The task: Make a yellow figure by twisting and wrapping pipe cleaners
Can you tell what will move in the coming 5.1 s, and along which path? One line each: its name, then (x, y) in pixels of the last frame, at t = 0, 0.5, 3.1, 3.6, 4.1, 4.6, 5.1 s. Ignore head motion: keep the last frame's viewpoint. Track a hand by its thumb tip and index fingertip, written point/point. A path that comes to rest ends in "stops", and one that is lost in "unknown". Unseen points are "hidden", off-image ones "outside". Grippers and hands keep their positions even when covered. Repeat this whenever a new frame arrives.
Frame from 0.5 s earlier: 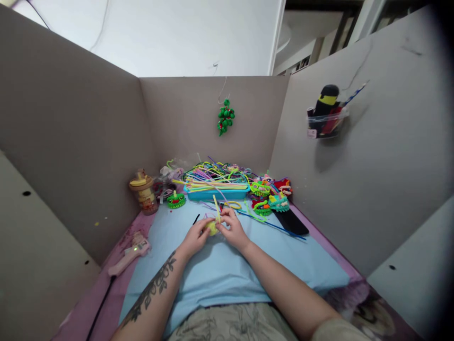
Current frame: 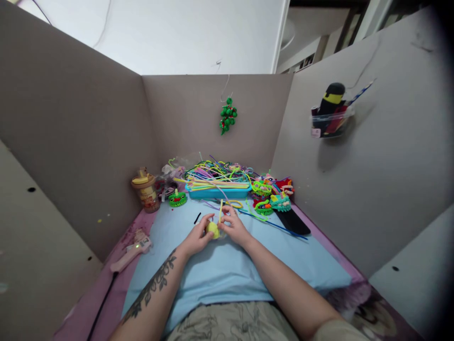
yellow pipe cleaner figure: (214, 229) (214, 216) (203, 215) (210, 216) stops
left hand: (213, 232)/(214, 215) (213, 222)/(212, 212) (204, 221)/(204, 213) (209, 221)/(208, 215) (212, 224)/(211, 216) (212, 226)/(210, 214) (207, 227)/(207, 209)
right hand: (218, 225)/(219, 227) (219, 215)/(218, 217) unknown

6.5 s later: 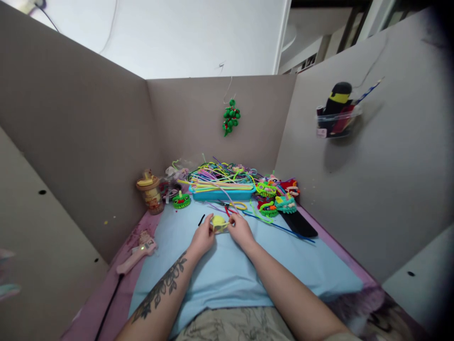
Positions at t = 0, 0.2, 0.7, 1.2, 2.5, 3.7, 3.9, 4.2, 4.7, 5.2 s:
left hand: (212, 232)/(213, 214) (212, 234)/(215, 216) (214, 233)/(213, 216) (212, 233)/(214, 215) (216, 225)/(215, 222) (217, 224)/(213, 218) (216, 223)/(213, 218) (217, 225)/(214, 220) (216, 226)/(215, 224) (218, 227)/(214, 219)
right hand: (231, 225)/(230, 224) (232, 225)/(230, 225) (230, 223)/(230, 222) (228, 220)/(231, 219) (227, 223)/(225, 222) (226, 221)/(221, 218) (223, 224)/(218, 217) (222, 224)/(218, 220) (225, 226)/(219, 223) (225, 220)/(224, 223)

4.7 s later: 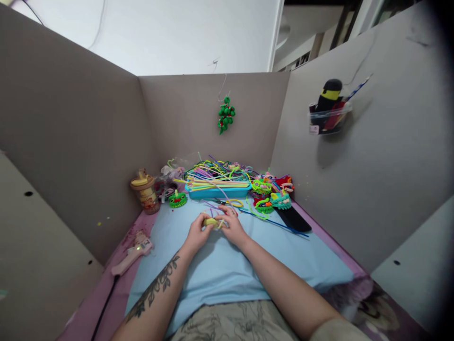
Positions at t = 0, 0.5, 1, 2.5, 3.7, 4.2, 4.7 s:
left hand: (213, 225)/(211, 222) (214, 225)/(211, 218) (211, 222)/(208, 221) (211, 219)/(208, 221) (212, 221)/(204, 209) stops

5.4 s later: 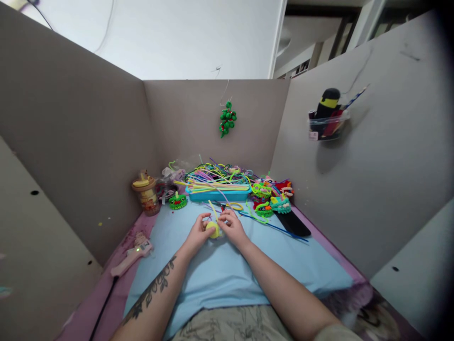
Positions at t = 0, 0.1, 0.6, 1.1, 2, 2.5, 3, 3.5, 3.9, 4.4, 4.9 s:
left hand: (216, 228)/(211, 216) (217, 228)/(212, 216) (215, 227)/(211, 215) (214, 226)/(210, 214) (218, 232)/(212, 215) (212, 225)/(206, 212) (216, 230)/(212, 214) (213, 228)/(208, 212) (204, 217)/(205, 216) (207, 221)/(204, 224) (210, 222)/(209, 223)

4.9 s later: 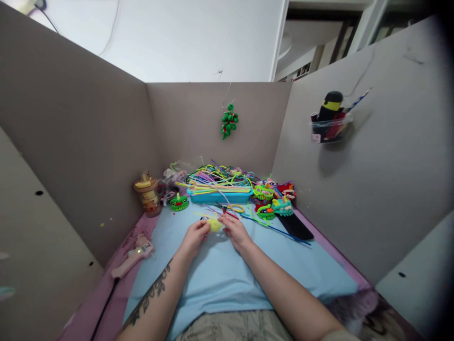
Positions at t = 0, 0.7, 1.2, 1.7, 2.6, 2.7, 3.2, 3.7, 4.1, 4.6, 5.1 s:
yellow pipe cleaner figure: (214, 225) (209, 223) (207, 222) (205, 221) (211, 219) (212, 220) (212, 231) stops
short black pipe cleaner piece: (201, 219) (201, 219) (201, 219) (201, 219) (201, 219) (201, 219) hidden hidden hidden hidden (192, 224)
left hand: (212, 224)/(211, 225) (205, 222)/(205, 222) (202, 223)/(202, 222) (202, 222)/(201, 221) (204, 222)/(202, 217) (200, 220)/(197, 214) (209, 227)/(211, 224) (208, 226)/(210, 227) (208, 225)/(208, 223) (211, 226)/(212, 226) (211, 226)/(212, 227)

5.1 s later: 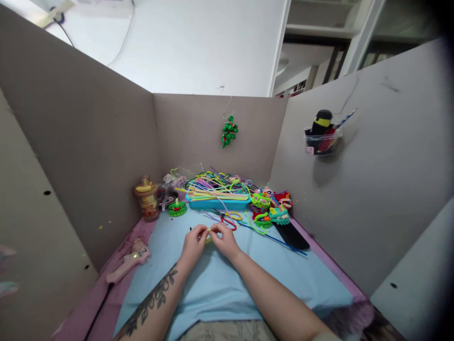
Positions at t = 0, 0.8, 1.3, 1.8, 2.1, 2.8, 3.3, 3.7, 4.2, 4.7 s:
yellow pipe cleaner figure: (209, 239) (210, 240) (209, 242) (208, 239) (209, 242) (208, 243) (212, 218) (208, 223) (206, 232) (209, 227)
short black pipe cleaner piece: (191, 229) (187, 232) (183, 236) (182, 235) (182, 235) (182, 235) (182, 235) hidden hidden hidden
left hand: (209, 232)/(210, 233) (209, 234)/(212, 235) (208, 233)/(209, 236) (206, 231)/(206, 236) (207, 232)/(208, 237) (209, 233)/(210, 236) (202, 225)/(202, 223) (202, 223)/(204, 224) (202, 224)/(204, 228) (207, 227)/(205, 222)
right hand: (212, 232)/(210, 233) (214, 232)/(212, 232) (214, 234)/(208, 234) (212, 233)/(208, 232) (211, 236)/(210, 234) (209, 235)/(211, 240) (220, 220)/(220, 225) (215, 224)/(214, 225) (215, 229)/(213, 226) (216, 228)/(214, 230)

